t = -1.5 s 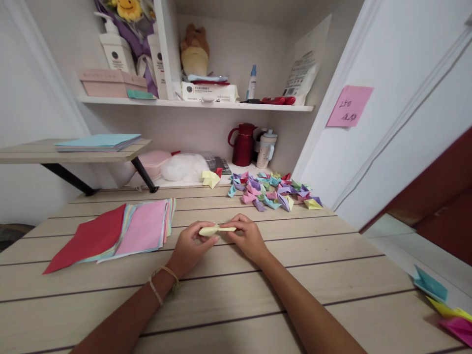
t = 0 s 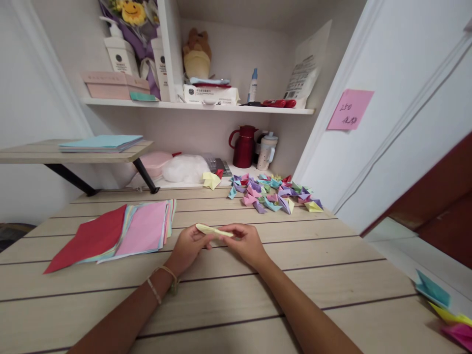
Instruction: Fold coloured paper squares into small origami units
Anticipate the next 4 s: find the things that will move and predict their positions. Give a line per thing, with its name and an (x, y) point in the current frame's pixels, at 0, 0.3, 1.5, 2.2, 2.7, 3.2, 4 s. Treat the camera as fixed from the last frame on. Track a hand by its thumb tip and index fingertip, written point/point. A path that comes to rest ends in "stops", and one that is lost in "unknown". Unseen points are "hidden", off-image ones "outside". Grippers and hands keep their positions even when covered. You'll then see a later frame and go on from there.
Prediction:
left hand: (214, 237)/(213, 233) (214, 237)/(216, 235) (213, 234)/(214, 234) (211, 230)/(212, 234) (215, 239)/(215, 235) (217, 241)/(222, 236) (216, 239)/(221, 234)

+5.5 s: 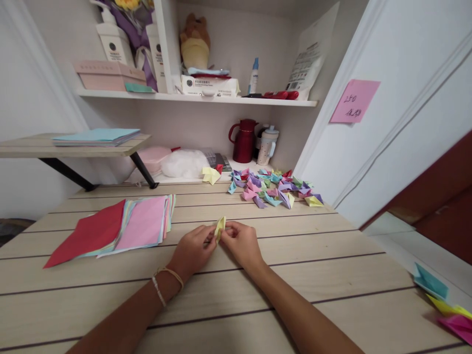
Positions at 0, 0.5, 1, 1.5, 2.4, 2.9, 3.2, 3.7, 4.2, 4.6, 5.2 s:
pale yellow origami paper: (220, 228) (218, 223) (215, 228) (214, 228) (216, 228) (216, 231) (216, 229) (218, 239) (212, 218) (214, 220) (217, 220)
left hand: (216, 239)/(221, 231) (213, 236)/(218, 227) (209, 230)/(211, 221) (210, 229)/(209, 223) (213, 236)/(212, 226) (211, 229)/(211, 228) (211, 228)/(212, 229) (215, 233)/(215, 224) (206, 223)/(203, 221) (215, 231)/(213, 232) (212, 231)/(211, 225)
right hand: (222, 232)/(218, 229) (218, 229)/(216, 233) (222, 230)/(217, 225) (221, 231)/(216, 222) (224, 236)/(222, 224) (223, 230)/(220, 229) (225, 224)/(221, 222) (223, 230)/(219, 230) (217, 230)/(220, 223) (225, 220)/(221, 222) (224, 228)/(223, 227)

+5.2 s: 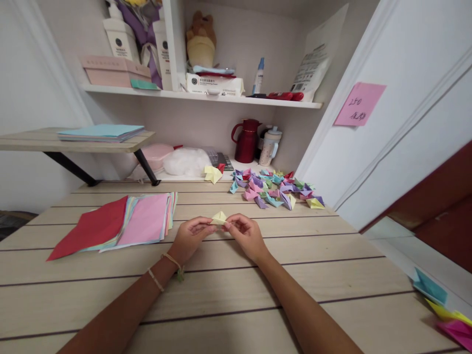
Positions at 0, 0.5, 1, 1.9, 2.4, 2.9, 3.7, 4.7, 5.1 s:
pale yellow origami paper: (219, 218) (218, 223) (217, 236) (220, 229) (216, 233) (217, 231) (213, 232) (217, 223) (213, 225)

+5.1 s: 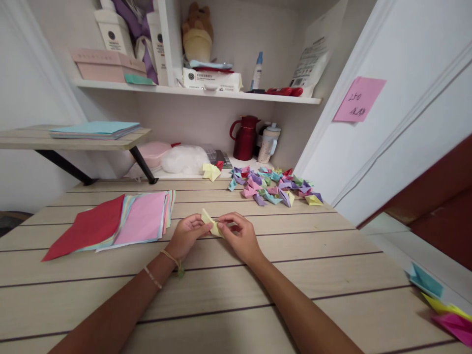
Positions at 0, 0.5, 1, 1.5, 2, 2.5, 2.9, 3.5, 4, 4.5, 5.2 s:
pale yellow origami paper: (211, 223) (209, 213) (211, 219) (210, 223) (212, 225) (209, 226) (210, 226) (208, 226) (207, 220) (214, 222) (208, 221)
left hand: (213, 227)/(212, 224) (206, 218)/(205, 211) (205, 217)/(209, 211) (212, 227)/(212, 219) (209, 226)/(213, 220) (214, 230)/(215, 223) (210, 230)/(213, 221) (211, 225)/(214, 217) (204, 222)/(207, 215) (212, 227)/(212, 218) (208, 224)/(208, 216)

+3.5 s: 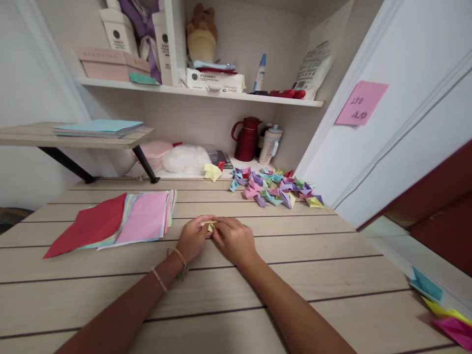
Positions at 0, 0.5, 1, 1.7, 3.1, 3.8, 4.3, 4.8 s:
pale yellow origami paper: (209, 226) (209, 220) (216, 222) (210, 221) (227, 213) hidden hidden hidden
red paper square: (92, 224) (92, 224) (92, 224) (92, 224) (92, 224) (87, 226) (95, 231) (185, 204)
left hand: (213, 225)/(216, 218) (206, 222)/(209, 215) (214, 227)/(214, 218) (210, 224)/(210, 216) (208, 225)/(205, 216) (207, 218)/(206, 212) (207, 227)/(207, 217) (211, 218)/(207, 209)
right hand: (217, 230)/(212, 228) (225, 228)/(219, 221) (228, 223)/(224, 221) (229, 228)/(223, 219) (239, 219)/(240, 219) (105, 245)/(103, 230) (109, 248)/(118, 247) (204, 211)/(201, 208)

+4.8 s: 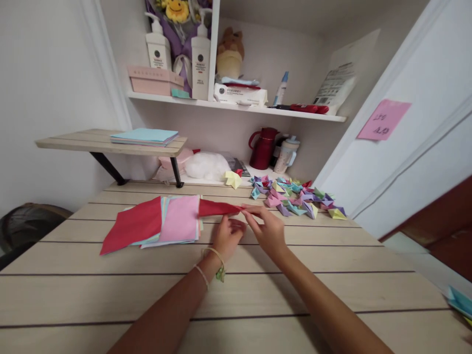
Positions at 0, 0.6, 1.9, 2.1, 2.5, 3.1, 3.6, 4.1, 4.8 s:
red paper square: (218, 208) (253, 230) (246, 220) (249, 222) (254, 217) (254, 219) (254, 224) (261, 232) (259, 247)
left hand: (244, 224)/(238, 215) (252, 235)/(247, 225) (251, 227)/(237, 211) (258, 236)/(234, 206) (254, 230)/(256, 228) (257, 237)/(253, 223) (253, 228)/(243, 213) (256, 233)/(254, 234) (257, 232)/(256, 232)
right hand: (245, 217)/(241, 213) (283, 232)/(280, 232) (267, 237)/(265, 235) (267, 231)/(264, 219) (264, 235)/(261, 234) (268, 231)/(265, 231) (272, 230)/(265, 216) (273, 229)/(267, 228) (271, 241)/(260, 234)

